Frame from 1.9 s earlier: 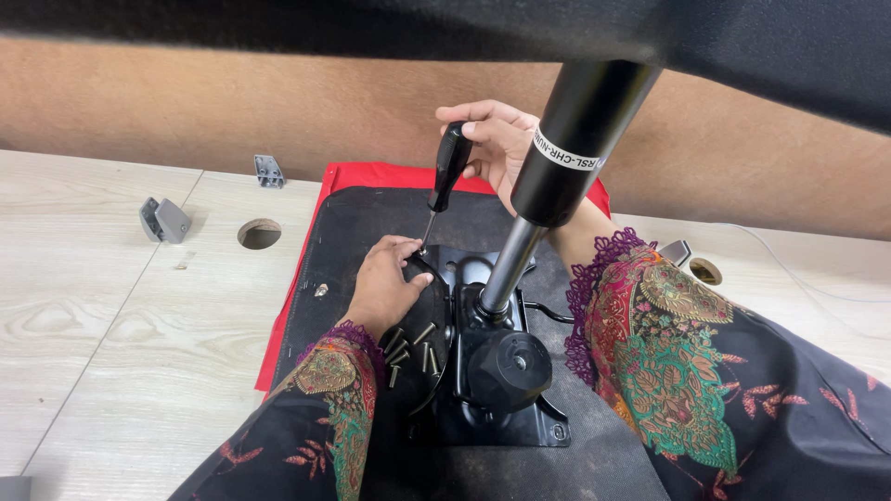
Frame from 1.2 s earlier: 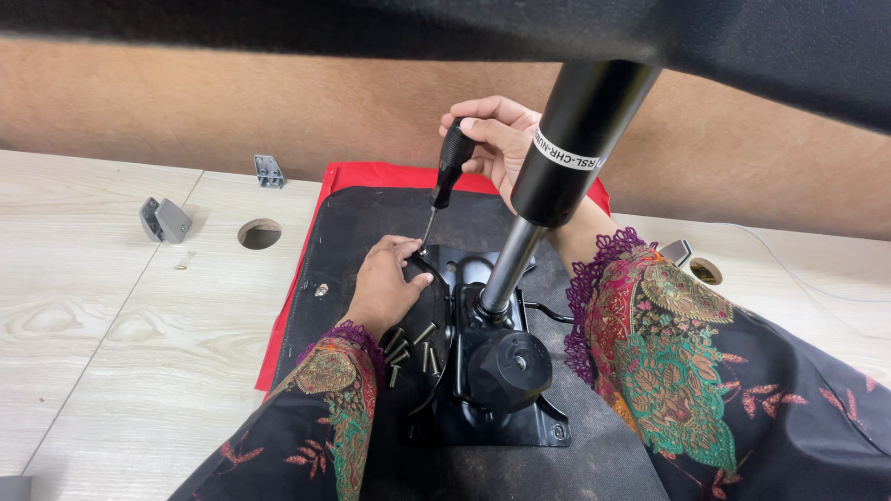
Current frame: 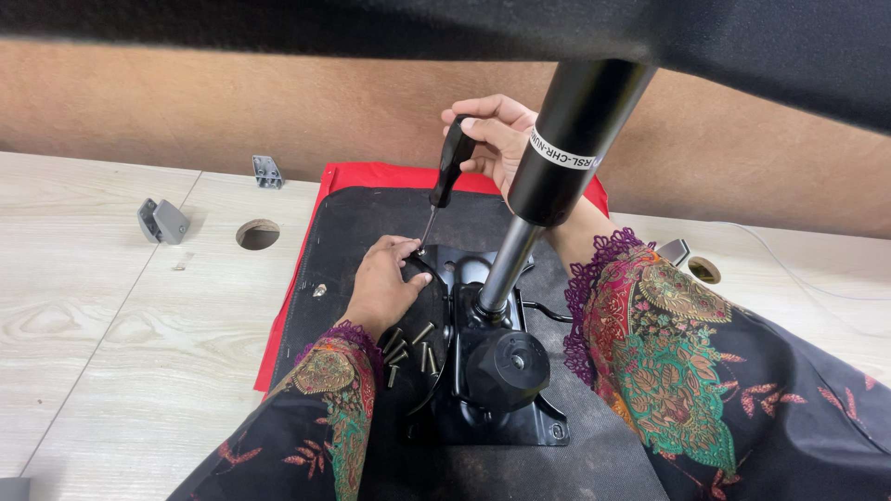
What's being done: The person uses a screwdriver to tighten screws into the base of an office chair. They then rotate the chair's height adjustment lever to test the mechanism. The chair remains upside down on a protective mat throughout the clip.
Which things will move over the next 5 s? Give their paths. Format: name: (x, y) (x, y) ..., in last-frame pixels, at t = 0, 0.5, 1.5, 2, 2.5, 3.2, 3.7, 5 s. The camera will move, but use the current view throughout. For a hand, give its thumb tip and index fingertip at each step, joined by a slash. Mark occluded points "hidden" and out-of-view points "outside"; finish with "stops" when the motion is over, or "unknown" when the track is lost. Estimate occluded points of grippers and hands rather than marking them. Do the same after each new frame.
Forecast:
right hand: (471, 121)/(464, 112) (472, 125)/(462, 112) (459, 125)/(462, 116) (472, 130)/(452, 113) (454, 134)/(456, 119) (460, 122)/(462, 118) (464, 123)/(462, 121) (460, 132)/(459, 119)

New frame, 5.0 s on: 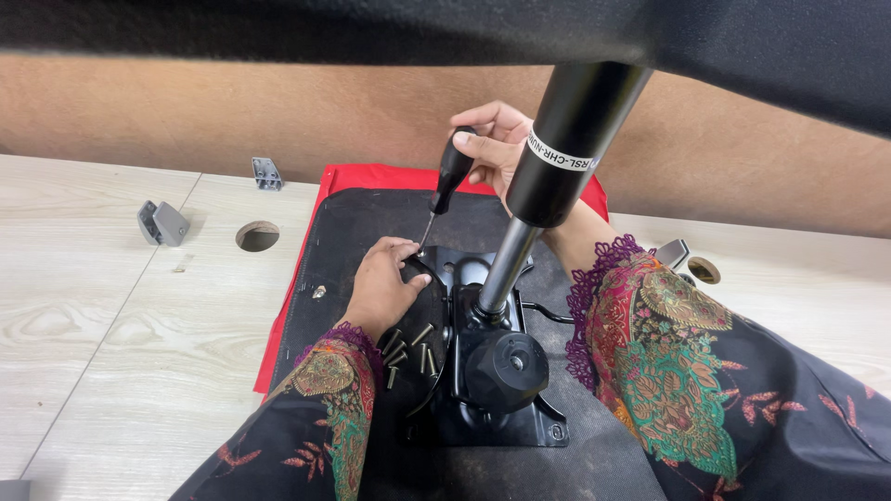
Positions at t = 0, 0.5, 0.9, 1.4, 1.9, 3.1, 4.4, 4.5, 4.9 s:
black-handled screwdriver: (445, 189) (446, 187) (440, 187) (448, 188) (468, 199) (549, 349) (536, 373) stops
left hand: (426, 280)/(416, 248) (426, 280)/(416, 247) (426, 280)/(415, 247) (426, 280)/(416, 247) (425, 282)/(416, 249) (329, 292)/(324, 261) (394, 331)/(383, 331) (393, 331)/(385, 338) (400, 342)/(394, 340)
right hand: (459, 133)/(458, 121) (460, 140)/(447, 118) (456, 138)/(444, 111) (450, 138)/(474, 124) (476, 141)/(502, 150) (540, 394)/(550, 351) (513, 392)/(545, 352) (517, 390)/(544, 353) (519, 378)/(541, 355)

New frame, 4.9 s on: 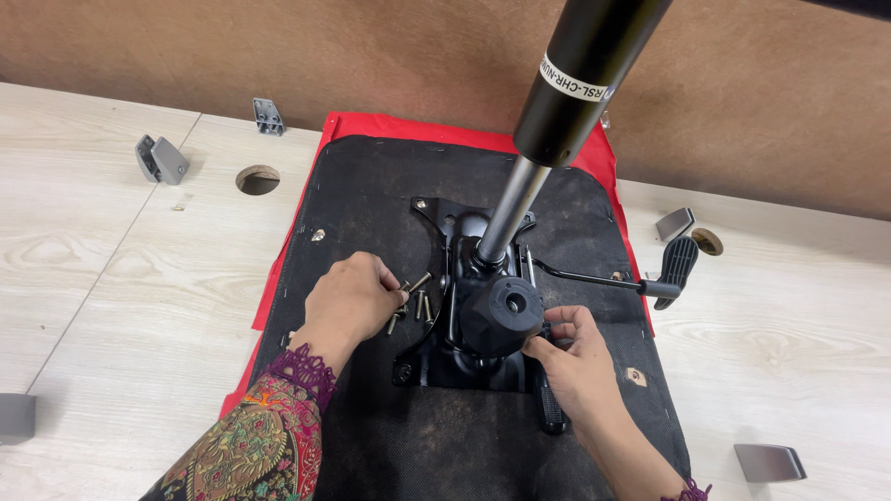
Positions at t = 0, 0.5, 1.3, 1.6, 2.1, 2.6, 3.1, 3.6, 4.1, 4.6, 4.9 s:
silver screw: (404, 289) (423, 277) (543, 241) (568, 195) (543, 211) hidden hidden hidden (541, 216) stops
left hand: (402, 297)/(396, 295) (416, 277)/(405, 277) (525, 257)/(516, 247) (504, 265)/(486, 227) (512, 273)/(497, 234) stops
right hand: (521, 338)/(545, 317) (574, 308)/(575, 293) (549, 244)/(558, 234) (568, 199)/(581, 190) (538, 203)/(542, 190) (534, 208)/(543, 194) (544, 210)/(542, 204) (543, 211)/(541, 203) (540, 208)/(538, 204) (542, 211)/(542, 206) (543, 214)/(544, 210)

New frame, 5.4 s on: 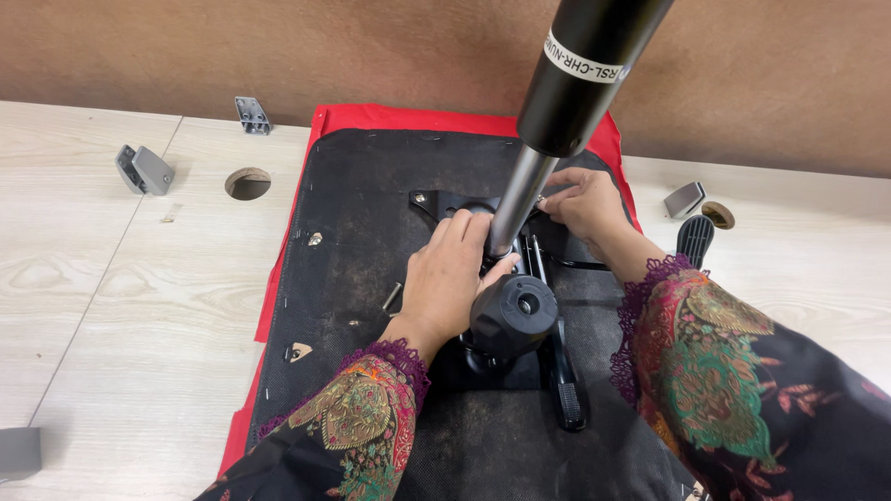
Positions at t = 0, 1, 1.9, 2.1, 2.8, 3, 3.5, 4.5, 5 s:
black-handled screwdriver: (557, 333) (559, 335) (659, 157) (647, 141) (624, 130) (615, 135) (606, 133) (592, 112) (605, 121)
silver screw: (540, 202) (551, 174) (551, 174) (551, 174) (560, 171) (554, 178) stops
left hand: (516, 261)/(491, 227) (515, 262)/(489, 230) (510, 181)/(500, 169) (516, 187)/(514, 158) (521, 202)/(519, 191) (523, 203)/(522, 189) (531, 200)/(529, 184) stops
right hand: (543, 204)/(543, 187) (543, 365)/(570, 341) (655, 145)/(695, 129) (647, 127)/(682, 114) (618, 104)/(670, 80) (611, 118)/(662, 86) (603, 113)/(651, 82) (592, 92)/(617, 38) (604, 81)/(658, 52)

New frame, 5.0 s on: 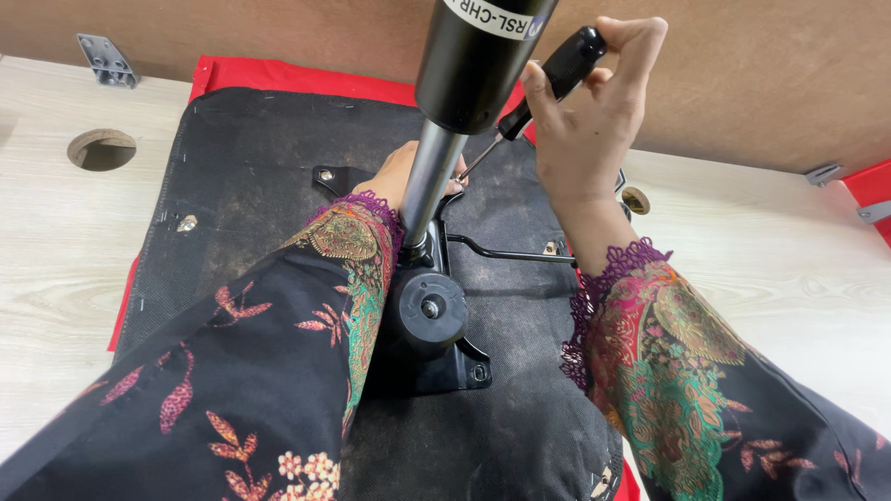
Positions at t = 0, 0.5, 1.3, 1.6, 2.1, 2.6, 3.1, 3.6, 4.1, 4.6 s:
black-handled screwdriver: (530, 107) (517, 101) (518, 101) (510, 96) (516, 92) (516, 96) (514, 97) (518, 100) (507, 126) (505, 130)
silver screw: (461, 180) (461, 179) (453, 174) (450, 176) (457, 176) (458, 170) (451, 177) (461, 184) (493, 186) (518, 169)
left hand: (454, 187)/(454, 174) (454, 189)/(455, 175) (455, 192)/(457, 176) (455, 193)/(458, 177) (454, 192)/(458, 175) (454, 191)/(459, 174) (456, 191)/(461, 173) (455, 192)/(463, 173) (442, 187)/(447, 188) (430, 190)/(442, 202)
right hand: (532, 59)/(591, 28) (510, 56)/(552, 14) (519, 59)/(564, 38) (514, 61)/(549, 18) (517, 42)/(539, 20) (518, 43)/(545, 8) (520, 36)/(545, 22) (532, 36)/(544, 24) (516, 77)/(525, 43) (517, 82)/(526, 35)

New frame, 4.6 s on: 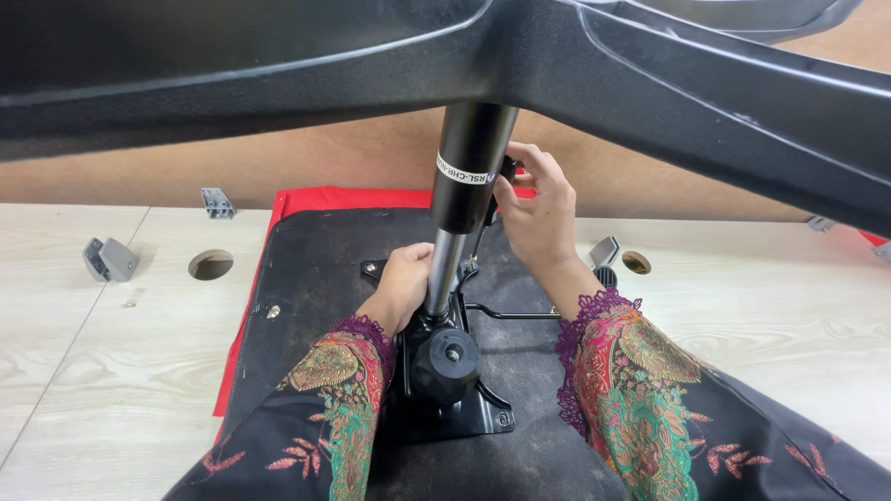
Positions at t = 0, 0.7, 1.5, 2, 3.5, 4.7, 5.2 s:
black-handled screwdriver: (491, 209) (499, 198) (505, 194) (509, 195) (510, 188) stops
left hand: (442, 251)/(453, 260) (439, 246)/(452, 261) (423, 228)/(435, 236) (485, 224)/(458, 194) (481, 227)/(451, 200) stops
right hand: (497, 175)/(500, 145) (507, 154)/(518, 135) (524, 169)/(536, 131) (514, 166)/(540, 140) (518, 154)/(544, 129) (537, 153)/(555, 124) (529, 146)/(546, 131)

